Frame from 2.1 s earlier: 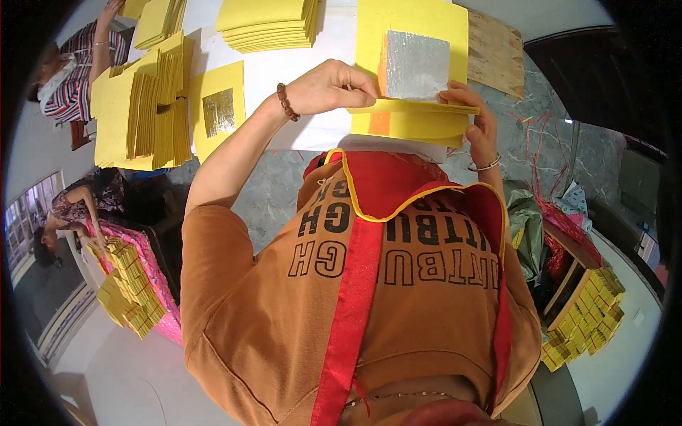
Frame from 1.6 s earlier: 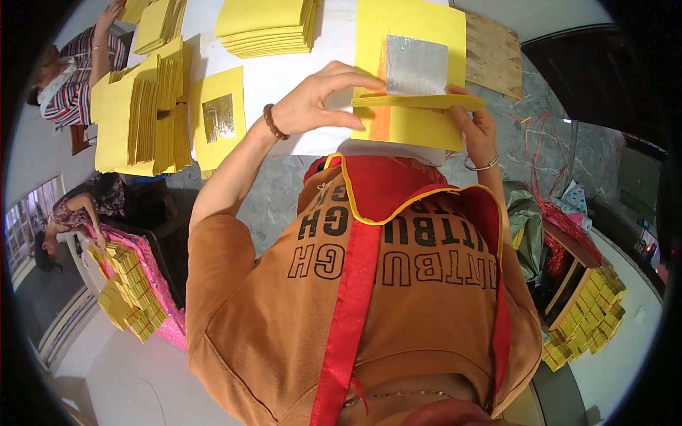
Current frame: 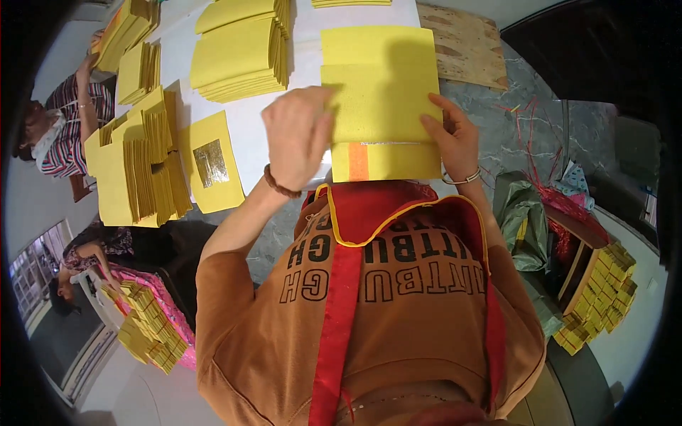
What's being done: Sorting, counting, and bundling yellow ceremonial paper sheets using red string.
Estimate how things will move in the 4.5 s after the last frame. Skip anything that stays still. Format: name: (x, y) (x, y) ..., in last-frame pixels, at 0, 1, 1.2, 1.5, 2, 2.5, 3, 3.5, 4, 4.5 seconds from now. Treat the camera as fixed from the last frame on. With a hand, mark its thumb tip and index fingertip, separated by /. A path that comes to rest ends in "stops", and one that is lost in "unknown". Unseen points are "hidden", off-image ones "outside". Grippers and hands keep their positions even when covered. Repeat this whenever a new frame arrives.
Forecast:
bunch of yellow paper sheets: (380, 103) (380, 106) (393, 46) outside outside outside outside outside stops
tall stack of yellow paper with silver foil: (384, 158) (384, 158) (384, 158) (384, 158) (384, 158) (384, 158) (384, 158) (384, 158) (384, 98) (391, 100)
left hand: (333, 117)/(326, 91) (372, 136)/(392, 107) (354, 69)/(373, 43) outside outside (348, 6)/outside (341, 6)/outside (341, 3)/outside (319, 73)/(321, 60) (336, 97)/(346, 83)
right hand: (424, 118)/(428, 97) (445, 122)/(441, 101) (477, 111)/(461, 97) (452, 103)/(445, 95) (448, 81)/(443, 76) outside outside (405, 7)/outside (446, 67)/(424, 59) (438, 109)/(423, 98)

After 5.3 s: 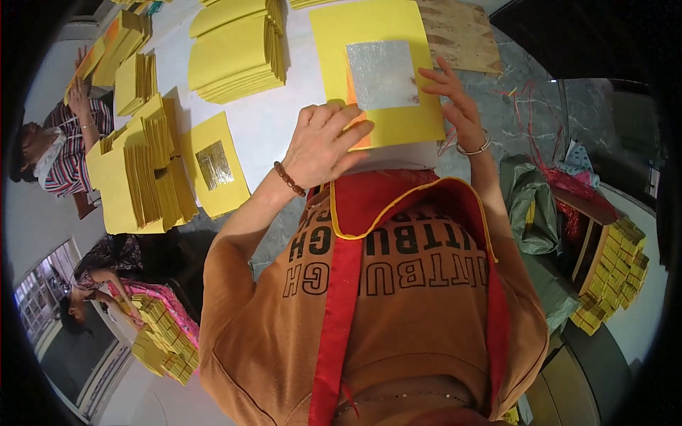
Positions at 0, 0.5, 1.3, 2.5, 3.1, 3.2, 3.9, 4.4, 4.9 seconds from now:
bunch of yellow paper sheets: (378, 72) (379, 76) (379, 73) (381, 74) (390, 83) (386, 80) (378, 83) stops
left hand: (361, 150)/(365, 120) (359, 136)/(366, 123) (351, 121)/(354, 123) (331, 116)/(353, 92) (339, 96)/(335, 91) (340, 93)/(337, 89) (322, 72)/(299, 52) (381, 153)/(385, 101) (376, 118)/(392, 84)
right hand: (440, 106)/(424, 89) (442, 101)/(419, 106) (457, 94)/(418, 96) (425, 109)/(423, 97) (424, 113)/(421, 98) (431, 91)/(431, 73) (424, 93)/(424, 79) (411, 106)/(419, 79) (431, 107)/(425, 95)

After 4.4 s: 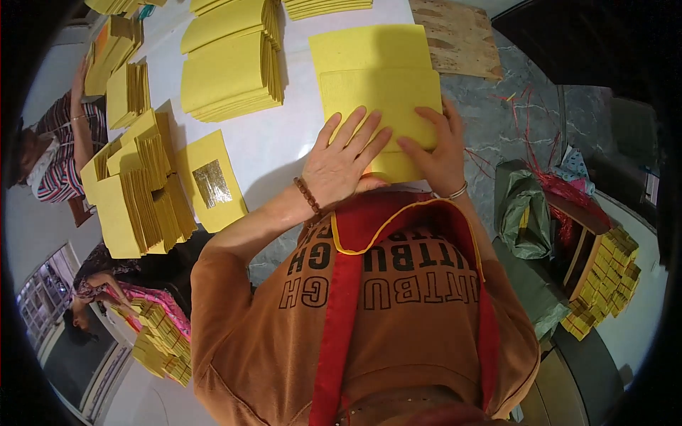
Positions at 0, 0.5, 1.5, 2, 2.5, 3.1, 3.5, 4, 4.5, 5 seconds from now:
bunch of yellow paper sheets: (380, 110) (383, 111) outside outside hidden hidden hidden hidden hidden hidden
bunch of yellow paper sheets: hidden hidden hidden hidden (380, 102) (381, 104) (384, 102) (387, 100) (384, 101) (387, 134)
left hand: (381, 182)/(386, 130) (376, 148)/(395, 113) outside (320, 6)/outside (317, 62)/(330, 33) (355, 184)/(365, 158) (359, 163)/(362, 156) (352, 153)/(352, 154) (343, 148)/(354, 125) (342, 157)/(344, 145)
right hand: (412, 134)/(422, 107) (432, 133)/(427, 119) (430, 123)/(424, 113) (446, 117)/(444, 104) (426, 139)/(426, 114) (436, 142)/(419, 128) (457, 129)/(422, 133) (457, 136)/(426, 127) (423, 140)/(422, 118) (425, 162)/(421, 146)

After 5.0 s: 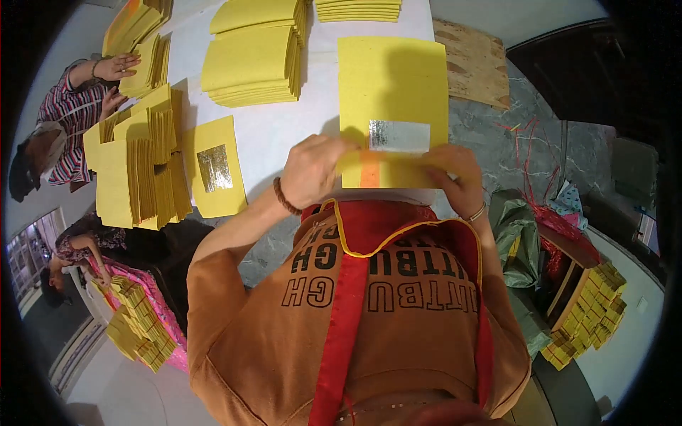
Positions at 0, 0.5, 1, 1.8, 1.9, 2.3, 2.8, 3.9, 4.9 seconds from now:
bunch of yellow paper sheets: (396, 144) (395, 114) (394, 116) (406, 103) (406, 39) outside outside hidden hidden
left hand: (352, 159)/(356, 147) (356, 109)/(351, 101) (391, 180)/(403, 130) (387, 121)/(403, 110) (372, 47)/(381, 39) outside (356, 22)/outside (365, 186)/(378, 155) (362, 151)/(363, 153)
right hand: (429, 175)/(428, 160) (436, 128)/(442, 113) (433, 129)/(438, 113) (471, 141)/(458, 122) (471, 140)/(459, 125) (458, 138)/(446, 130) (453, 137)/(445, 127) (432, 148)/(429, 138) (459, 133)/(432, 133)

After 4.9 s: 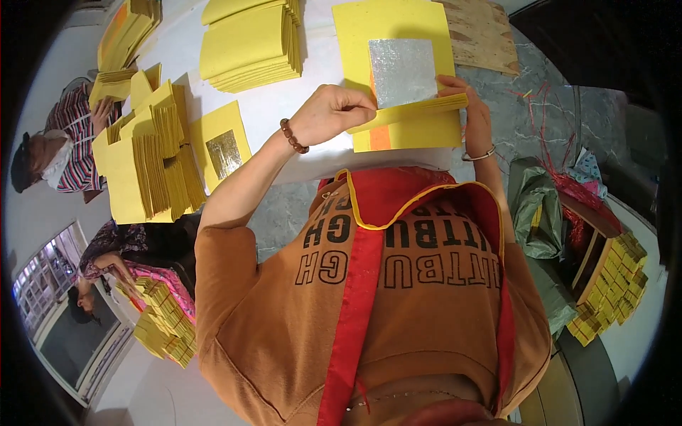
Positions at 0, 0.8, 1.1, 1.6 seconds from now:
bunch of yellow paper sheets: (401, 72) (406, 109) (403, 74) (397, 69)
left hand: (369, 114)/(371, 117) (348, 120)/(369, 111) (358, 85)/(349, 91) (358, 77)/(344, 54)
right hand: (467, 88)/(440, 91) (446, 130)/(443, 119) (439, 94)/(444, 74) (438, 82)/(446, 63)

